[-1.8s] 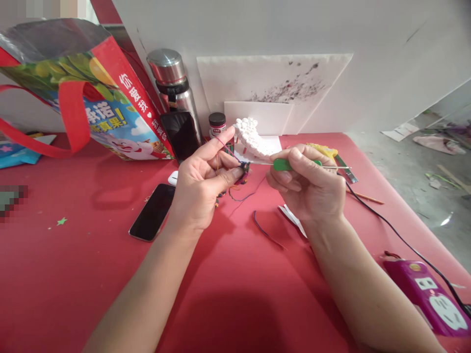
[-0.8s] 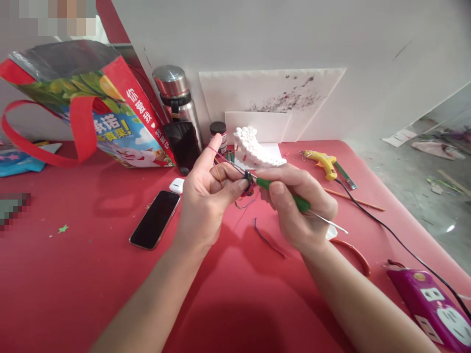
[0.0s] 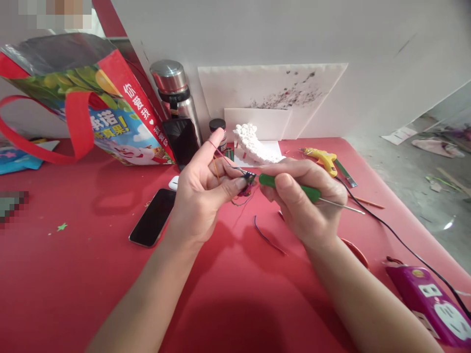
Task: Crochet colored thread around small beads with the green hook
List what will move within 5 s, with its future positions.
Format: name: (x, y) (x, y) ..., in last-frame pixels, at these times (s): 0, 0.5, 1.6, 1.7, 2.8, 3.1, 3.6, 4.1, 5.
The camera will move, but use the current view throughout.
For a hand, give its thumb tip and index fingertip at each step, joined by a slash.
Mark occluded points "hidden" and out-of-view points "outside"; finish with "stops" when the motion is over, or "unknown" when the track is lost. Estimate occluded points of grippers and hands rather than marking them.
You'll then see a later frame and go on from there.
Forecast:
green-handled crochet hook: (290, 188) (305, 186) (309, 185) (311, 185) (327, 185) (325, 185) (326, 186) (323, 191) (286, 192)
small multicolored crochet piece: (247, 182) (243, 179) (239, 186) (240, 186) (241, 184) (241, 184) (243, 185) (241, 184) (254, 190)
left hand: (255, 175)/(220, 125) (254, 172)/(210, 118) (252, 180)/(221, 127) (251, 182)/(222, 128) (244, 180)/(225, 109) (245, 178)/(220, 109) (246, 183)/(210, 102) (247, 180)/(211, 107) (268, 179)/(196, 107)
right hand: (275, 176)/(262, 173) (287, 173)/(273, 175) (285, 184)/(274, 176) (286, 186)/(276, 176) (293, 186)/(287, 176) (292, 185)/(285, 176) (290, 186)/(284, 177) (281, 188)/(280, 182) (262, 189)/(254, 175)

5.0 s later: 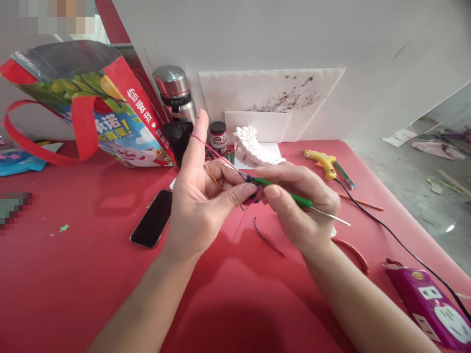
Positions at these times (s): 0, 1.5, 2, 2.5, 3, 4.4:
green-handled crochet hook: (284, 193) (274, 198) (287, 192) (297, 186) (311, 185) (330, 193)
small multicolored crochet piece: (253, 191) (245, 191) (239, 188) (238, 185) (239, 187) (240, 200)
left hand: (266, 181)/(197, 112) (258, 177)/(206, 133) (257, 181)/(203, 127) (249, 179)/(203, 121) (252, 187)/(206, 121) (247, 197)/(225, 128)
right hand: (261, 191)/(254, 177) (257, 201)/(250, 177) (273, 190)/(262, 178) (281, 184)/(269, 176) (289, 186)/(279, 175) (301, 197)/(298, 185)

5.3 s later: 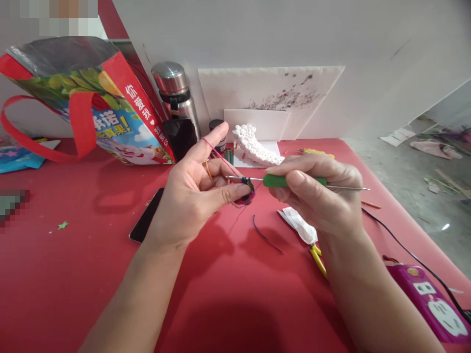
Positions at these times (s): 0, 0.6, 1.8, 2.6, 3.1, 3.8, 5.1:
green-handled crochet hook: (296, 181) (278, 176) (268, 203) (247, 202) (257, 198) (290, 196) (269, 243)
small multicolored crochet piece: (247, 190) (245, 174) (244, 202) (244, 199) (255, 194) (274, 188) (241, 227)
left hand: (255, 185)/(232, 123) (254, 173)/(231, 127) (245, 206)/(238, 182) (228, 183)/(239, 188) (236, 192)/(247, 201) (256, 218)/(262, 215) (239, 197)/(242, 183)
right hand: (286, 175)/(272, 174) (266, 170)/(262, 164) (250, 193)/(244, 194) (246, 197)/(247, 203) (256, 195)/(259, 201) (275, 188)/(276, 191) (250, 227)/(238, 225)

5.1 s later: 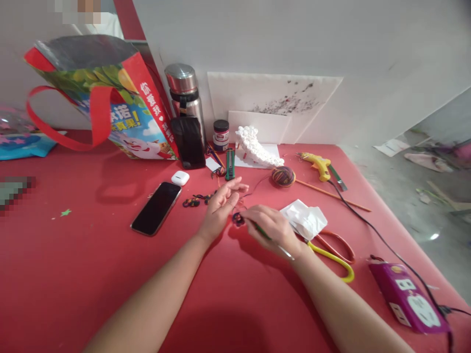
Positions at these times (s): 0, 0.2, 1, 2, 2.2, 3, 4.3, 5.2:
green-handled crochet hook: (263, 234) (268, 240) (276, 223) (271, 221) (269, 216) (273, 209) (270, 213) (267, 209)
small multicolored crochet piece: (238, 219) (239, 224) (254, 210) (251, 205) (250, 205) (249, 203) (245, 202) (255, 212)
left hand: (238, 192)/(241, 180) (239, 190)/(252, 190) (249, 207)/(251, 210) (256, 207)/(252, 196) (257, 206)/(253, 195) (257, 206)/(252, 195) (252, 202)/(247, 188) (268, 217)/(264, 200)
right hand: (246, 220)/(235, 217) (247, 225)/(236, 224) (260, 211)/(252, 209) (258, 211)/(254, 206) (259, 210)/(253, 207) (266, 203)/(261, 202) (258, 204)/(255, 204) (267, 198)/(264, 209)

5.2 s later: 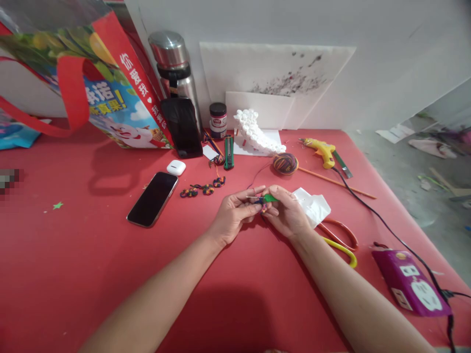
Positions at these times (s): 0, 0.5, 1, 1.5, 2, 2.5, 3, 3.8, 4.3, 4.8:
green-handled crochet hook: (269, 198) (272, 203) (269, 202) (274, 195) (258, 186) (262, 191) (263, 190) (272, 191) (273, 191) (271, 196)
small multicolored crochet piece: (257, 201) (253, 206) (250, 203) (251, 191) (234, 182) (242, 185) (242, 186) (244, 191) (244, 191) (247, 188)
left hand: (270, 206)/(266, 188) (257, 206)/(258, 189) (254, 204)/(256, 188) (253, 197)/(251, 178) (241, 183)/(237, 171) (248, 188)/(239, 174) (247, 188)/(241, 176) (248, 188)/(247, 175) (249, 192)/(249, 176) (258, 196)/(246, 175)
right hand: (269, 187)/(266, 198) (263, 193)/(257, 199) (259, 198)/(256, 198) (263, 189)/(261, 188) (248, 179)/(248, 179) (256, 183)/(254, 184) (258, 181)/(256, 184) (261, 184)/(265, 192) (264, 183)/(264, 190) (255, 187)/(253, 185)

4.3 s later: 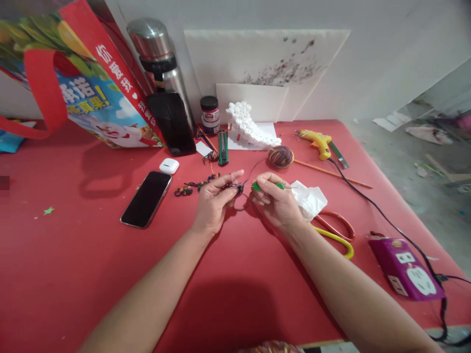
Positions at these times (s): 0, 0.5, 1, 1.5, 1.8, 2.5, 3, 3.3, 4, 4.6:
green-handled crochet hook: (267, 186) (265, 192) (268, 188) (270, 187) (271, 189) (265, 185) (280, 187) (280, 187) (278, 186) (259, 205)
small multicolored crochet piece: (238, 188) (241, 185) (243, 185) (243, 182) (243, 187) (244, 188) (246, 200) (245, 200) (238, 193) (240, 190)
left hand: (243, 188)/(242, 172) (252, 193)/(240, 172) (246, 190)/(242, 173) (245, 187)/(240, 172) (248, 191)/(241, 170) (249, 193)/(246, 170) (249, 203)/(253, 177) (247, 203)/(253, 175) (245, 194)/(243, 169) (242, 189)/(245, 175)
right hand: (257, 179)/(258, 186) (248, 184)/(247, 182) (250, 183)/(255, 180) (249, 185)/(256, 180) (255, 181)/(252, 178) (261, 173)/(255, 184) (268, 176)/(270, 193) (268, 176)/(269, 191) (264, 173)/(264, 189) (239, 201)/(237, 194)

